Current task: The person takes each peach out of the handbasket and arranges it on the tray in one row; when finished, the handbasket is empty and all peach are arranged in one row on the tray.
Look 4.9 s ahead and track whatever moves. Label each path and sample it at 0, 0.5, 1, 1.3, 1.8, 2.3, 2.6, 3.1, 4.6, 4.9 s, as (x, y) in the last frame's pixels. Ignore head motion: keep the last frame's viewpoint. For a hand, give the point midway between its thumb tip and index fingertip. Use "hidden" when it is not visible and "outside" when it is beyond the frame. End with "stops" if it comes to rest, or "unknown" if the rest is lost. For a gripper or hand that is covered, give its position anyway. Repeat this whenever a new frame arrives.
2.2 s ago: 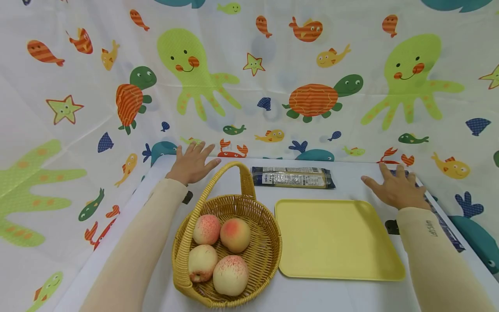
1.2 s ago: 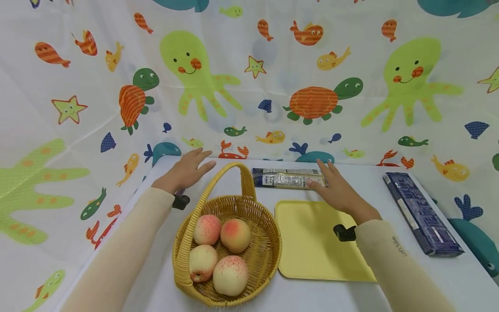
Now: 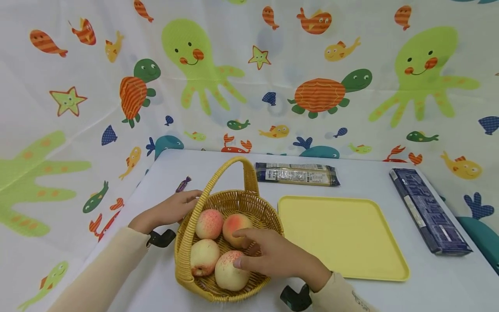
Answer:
pink speckled peach: (232, 271) (231, 271) (230, 274) (234, 267) (263, 237) (294, 214) (299, 212) (294, 213) (292, 219) (292, 220)
right hand: (228, 250) (218, 267) (217, 276) (222, 267) (252, 234) (285, 210) (291, 207) (287, 210) (286, 216) (285, 216)

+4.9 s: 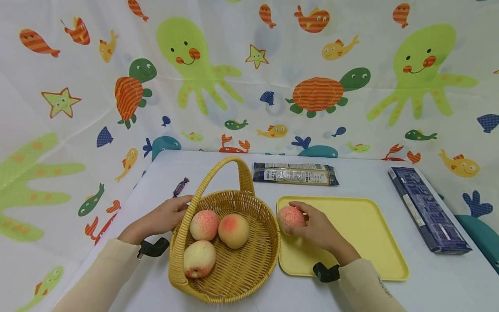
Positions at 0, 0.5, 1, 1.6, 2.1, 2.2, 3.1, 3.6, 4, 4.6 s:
right hand: (284, 217) (285, 218) (284, 219) (285, 220) (284, 220) (284, 219) (285, 220) (288, 215) (270, 199) (229, 206)

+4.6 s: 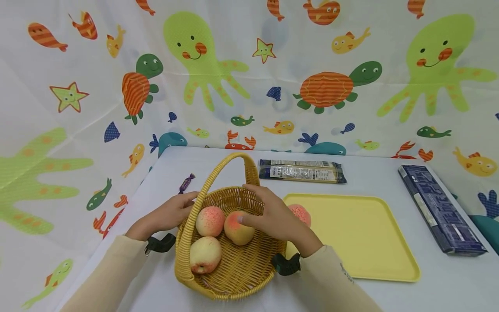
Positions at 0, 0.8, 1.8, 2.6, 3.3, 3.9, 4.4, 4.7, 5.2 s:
yellow peach with red blush: (239, 227) (239, 227) (241, 222) (264, 212) (295, 209) (318, 207) (326, 208) (325, 210) (324, 213)
right hand: (235, 202) (227, 222) (230, 220) (255, 209) (286, 201) (310, 199) (318, 198) (318, 202) (316, 206)

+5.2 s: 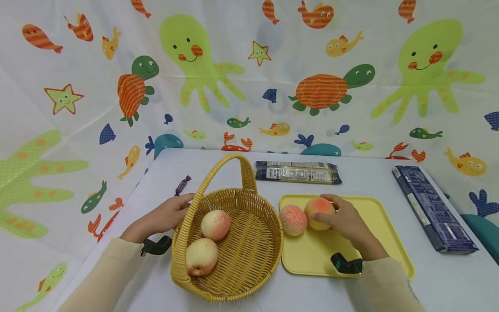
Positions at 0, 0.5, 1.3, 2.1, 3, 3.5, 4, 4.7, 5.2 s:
right hand: (312, 207) (311, 209) (311, 211) (312, 214) (312, 215) (316, 212) (316, 208) (271, 195) (215, 206)

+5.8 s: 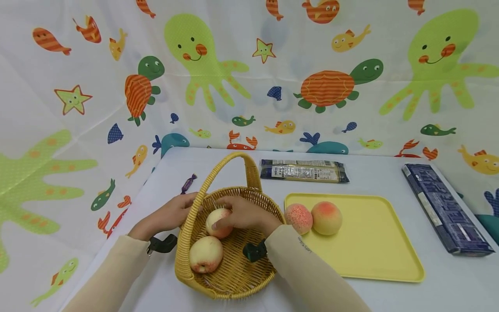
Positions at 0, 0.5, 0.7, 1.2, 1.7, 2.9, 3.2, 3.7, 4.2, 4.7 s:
cream and pink peach: (220, 223) (220, 223) (220, 223) (221, 221) (223, 215) (271, 212) (285, 212) (314, 213) (339, 209) (356, 208)
right hand: (208, 214) (208, 220) (208, 220) (210, 219) (212, 213) (261, 208) (277, 206) (305, 206) (332, 201) (349, 199)

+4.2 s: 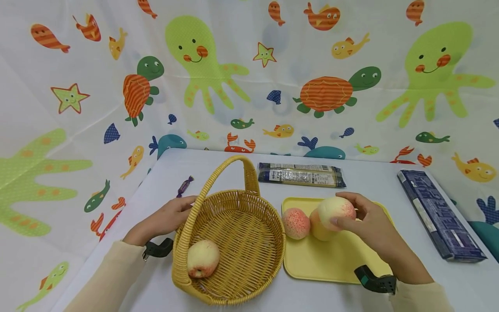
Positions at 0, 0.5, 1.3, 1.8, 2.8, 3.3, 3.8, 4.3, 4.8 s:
cream and pink peach: (337, 214) (353, 214) (358, 221) stops
right hand: (330, 206) (346, 204) (351, 213) stops

